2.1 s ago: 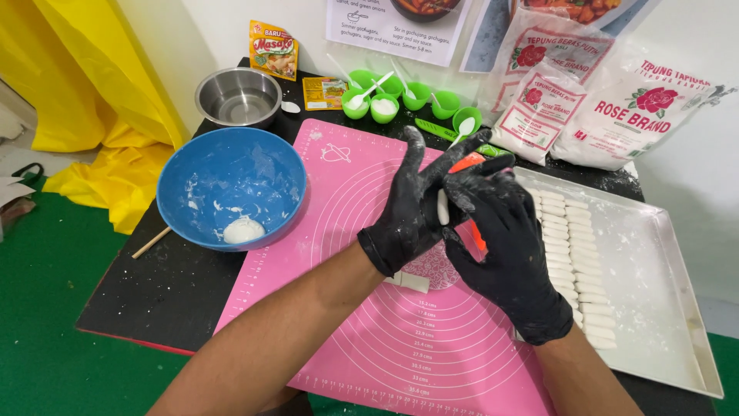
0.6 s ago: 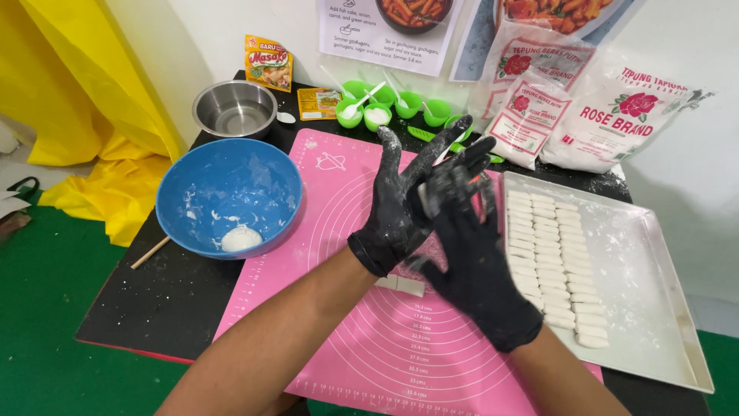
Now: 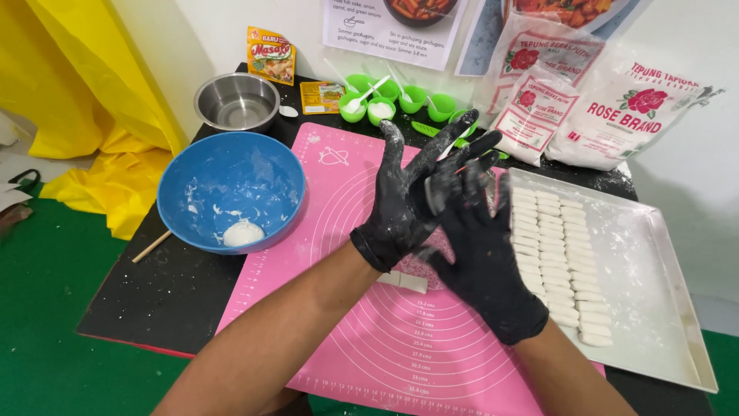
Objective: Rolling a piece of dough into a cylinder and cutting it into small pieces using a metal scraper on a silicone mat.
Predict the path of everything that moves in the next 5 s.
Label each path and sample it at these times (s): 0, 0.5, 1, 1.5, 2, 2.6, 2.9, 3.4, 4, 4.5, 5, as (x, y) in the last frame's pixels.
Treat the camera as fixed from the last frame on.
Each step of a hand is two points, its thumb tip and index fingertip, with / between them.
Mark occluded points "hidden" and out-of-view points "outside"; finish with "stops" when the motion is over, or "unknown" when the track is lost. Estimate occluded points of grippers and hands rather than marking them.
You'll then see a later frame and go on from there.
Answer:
rolled white dough cylinder: (432, 195) (434, 192) (439, 201) (442, 208) (443, 205) (423, 188) (424, 185) (432, 192) (446, 197) (464, 190) (468, 200)
left hand: (396, 118)/(470, 115) (395, 111)/(466, 112) (392, 113)/(467, 110) (429, 132)/(477, 138) (425, 129)/(470, 133) (388, 107)/(449, 97) (384, 111)/(442, 98) (395, 116)/(444, 104) (429, 123)/(448, 114) (439, 144)/(438, 132) (443, 145)/(438, 133)
right hand: (407, 254)/(425, 185) (428, 234)/(454, 170) (402, 258)/(419, 181) (429, 247)/(454, 182) (442, 228)/(457, 188) (408, 250)/(429, 179) (405, 246)/(432, 176) (437, 216)/(460, 182) (449, 204)/(451, 181) (481, 182)/(464, 170) (488, 181)/(459, 179)

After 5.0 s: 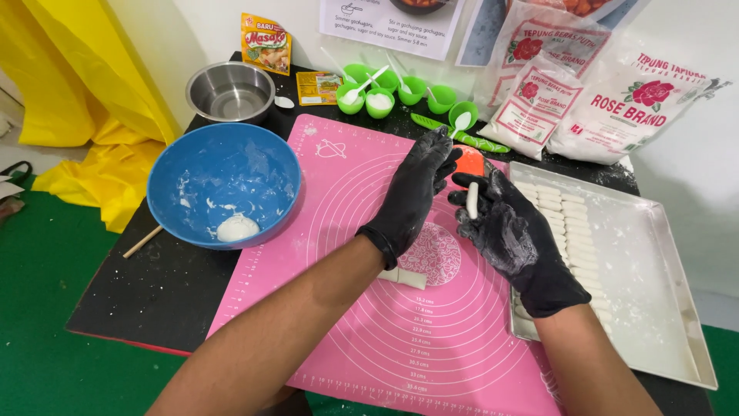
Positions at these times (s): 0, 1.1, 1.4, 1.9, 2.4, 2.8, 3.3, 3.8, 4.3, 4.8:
rolled white dough cylinder: (472, 200) (554, 237) (574, 305) (564, 321) stops
left hand: (448, 143)/(442, 130) (469, 174)/(476, 155) (491, 189)/(496, 168) (500, 195)/(505, 162) (508, 205)/(512, 174) (506, 200)/(511, 170) (503, 199)/(507, 170) (501, 199)/(507, 170) (502, 200)/(507, 171) (496, 192)/(506, 164)
right hand: (493, 181)/(463, 178) (545, 246)/(534, 226) (571, 314)/(559, 298) (574, 335)/(562, 307) (579, 338)/(565, 309) (588, 338)/(564, 310) (585, 340)/(573, 315) (591, 341)/(573, 315) (564, 331)/(558, 304) (562, 324)/(557, 300)

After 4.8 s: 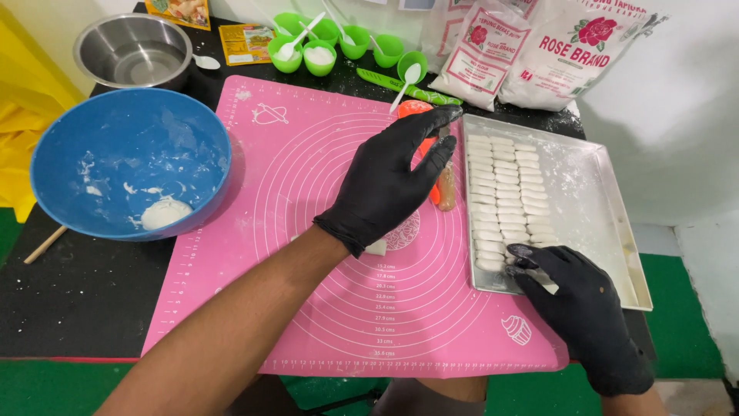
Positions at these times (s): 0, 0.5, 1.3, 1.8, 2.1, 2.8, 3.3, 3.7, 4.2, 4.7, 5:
metal scraper with wooden handle: (446, 169) (446, 169) (468, 117) (416, 151) (413, 160) (395, 172) (390, 176) (390, 180) (389, 186) (390, 195) (386, 206)
short cut piece of white dough: (375, 247) (375, 247) (375, 247) (375, 247) (375, 247) (375, 247) (375, 247) (380, 252) (379, 260) (380, 270) (380, 281)
left hand: (447, 145)/(455, 113) (434, 139)/(428, 112) (354, 172)/(367, 139) (381, 195)/(381, 170) (367, 183)/(372, 170) (367, 188)/(361, 190) (372, 189)/(354, 196) (370, 180)/(355, 192) (367, 171)/(357, 189) (367, 172)/(377, 154) (369, 170)/(375, 157)
right hand: (520, 273)/(515, 250) (466, 205)/(449, 178) (499, 143)/(495, 126) (441, 141)/(423, 123) (407, 171)/(413, 141) (388, 185)/(391, 159) (384, 188)/(389, 164) (386, 191)/(389, 173) (390, 201)/(390, 181) (391, 210)/(388, 191) (391, 224)/(381, 203)

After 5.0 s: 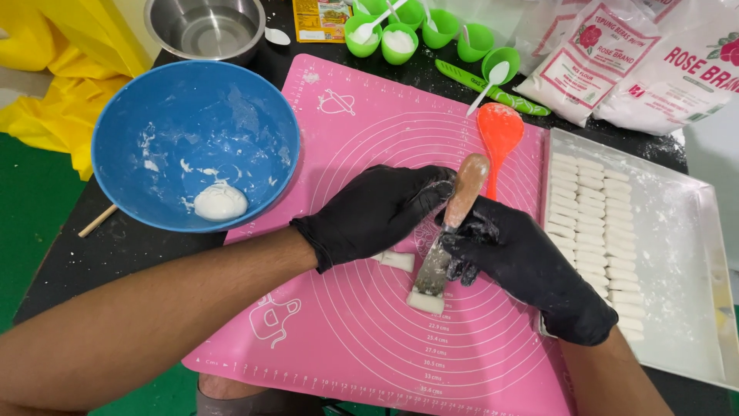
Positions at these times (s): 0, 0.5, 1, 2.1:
metal scraper with wooden handle: (449, 226) (466, 234) (482, 207) (546, 187)
short cut piece of white dough: (425, 302) (445, 314) (444, 274) (446, 176)
left hand: (447, 192)/(452, 174) (445, 187)/(453, 177) (440, 183)/(453, 180) (415, 162)/(441, 162)
right hand: (451, 247)/(443, 220) (471, 249)/(458, 231) (482, 225)/(474, 199) (520, 188)/(533, 186)

